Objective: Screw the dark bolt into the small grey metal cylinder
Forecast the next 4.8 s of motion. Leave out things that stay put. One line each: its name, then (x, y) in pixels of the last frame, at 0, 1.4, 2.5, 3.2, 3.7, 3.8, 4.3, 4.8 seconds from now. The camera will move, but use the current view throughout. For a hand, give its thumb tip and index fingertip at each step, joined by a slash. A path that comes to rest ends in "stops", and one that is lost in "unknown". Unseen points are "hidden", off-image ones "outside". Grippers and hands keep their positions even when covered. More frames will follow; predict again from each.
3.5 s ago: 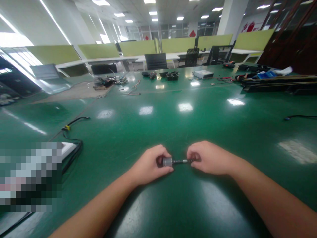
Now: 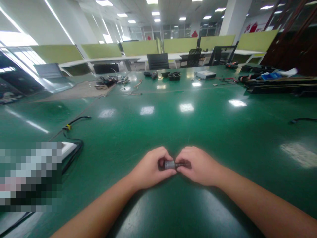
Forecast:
small dark nut: (177, 165) (179, 165) (184, 165) (189, 164) (192, 163) (191, 163) (177, 164) (176, 165)
right hand: (179, 169)/(178, 167) (181, 170)/(180, 168) (187, 168)/(186, 167) (192, 167)/(190, 166) (196, 166)/(194, 165) (194, 166)/(192, 166) (179, 168)/(178, 167) (178, 168)/(177, 168)

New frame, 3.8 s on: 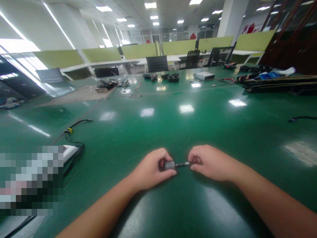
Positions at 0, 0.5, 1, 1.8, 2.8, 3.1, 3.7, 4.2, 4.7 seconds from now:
small dark nut: (191, 163) (177, 165) (176, 166) (177, 166) (179, 167) (180, 167) (182, 166) (182, 164) (188, 164)
right hand: (194, 167)/(192, 166) (179, 169)/(178, 168) (178, 169)/(177, 169) (178, 171)/(177, 170) (181, 170)/(179, 170) (182, 170)/(181, 170) (184, 169)/(183, 168) (185, 168)/(183, 166) (190, 168)/(189, 166)

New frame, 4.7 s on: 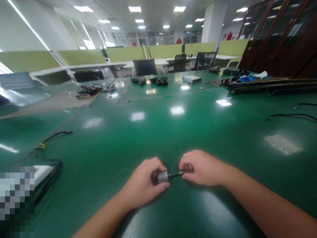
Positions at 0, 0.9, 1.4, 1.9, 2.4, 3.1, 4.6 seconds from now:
small dark nut: (182, 172) (183, 171) (171, 174) (172, 175) (174, 175) (177, 174) (184, 171)
right hand: (185, 176)/(183, 174) (184, 177)/(182, 174) (174, 180)/(171, 176) (176, 178)/(173, 177) (177, 179)/(174, 177) (181, 178)/(178, 176) (189, 175)/(185, 174)

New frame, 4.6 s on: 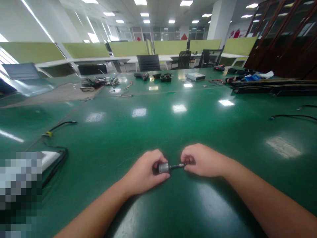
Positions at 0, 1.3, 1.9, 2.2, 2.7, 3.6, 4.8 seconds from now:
small dark nut: (184, 164) (171, 166) (172, 166) (173, 166) (174, 166) (180, 166) (185, 165)
right hand: (188, 168)/(185, 166) (175, 170)/(172, 166) (175, 171)/(173, 168) (175, 170)/(173, 168) (177, 170)/(176, 168) (184, 169)/(182, 168) (190, 168)/(187, 167)

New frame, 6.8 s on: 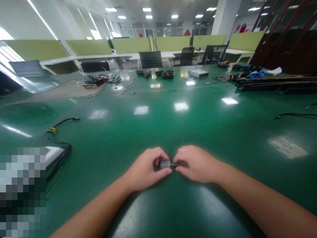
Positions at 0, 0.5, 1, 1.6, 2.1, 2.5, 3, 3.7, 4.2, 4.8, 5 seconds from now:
small dark nut: (175, 165) (180, 163) (185, 161) (189, 157) (179, 160) (172, 163) (172, 162) (172, 163) (173, 163) (176, 163) (177, 163)
right hand: (177, 169)/(176, 167) (182, 167)/(181, 166) (187, 165)/(185, 165) (193, 161)/(190, 160) (180, 165)/(179, 163) (174, 167)/(173, 165) (175, 167)/(173, 164) (175, 167)/(173, 166) (176, 167)/(175, 166) (179, 167)/(177, 165) (181, 166)/(179, 165)

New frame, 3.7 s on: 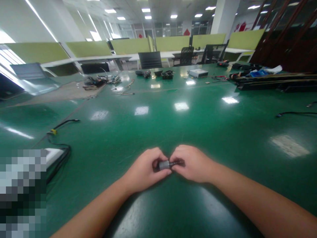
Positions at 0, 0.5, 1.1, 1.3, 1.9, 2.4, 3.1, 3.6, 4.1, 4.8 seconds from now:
small dark nut: (171, 163) (173, 164) (175, 163) (177, 163) (179, 163) (180, 163) (187, 161) (188, 161) (171, 164) (172, 165)
right hand: (174, 168)/(172, 166) (175, 167)/(174, 166) (179, 167)/(176, 165) (180, 167)/(178, 165) (183, 166)/(181, 165) (183, 166)/(181, 165) (192, 163)/(189, 163) (191, 164)/(189, 163) (173, 169)/(171, 167) (175, 169)/(173, 168)

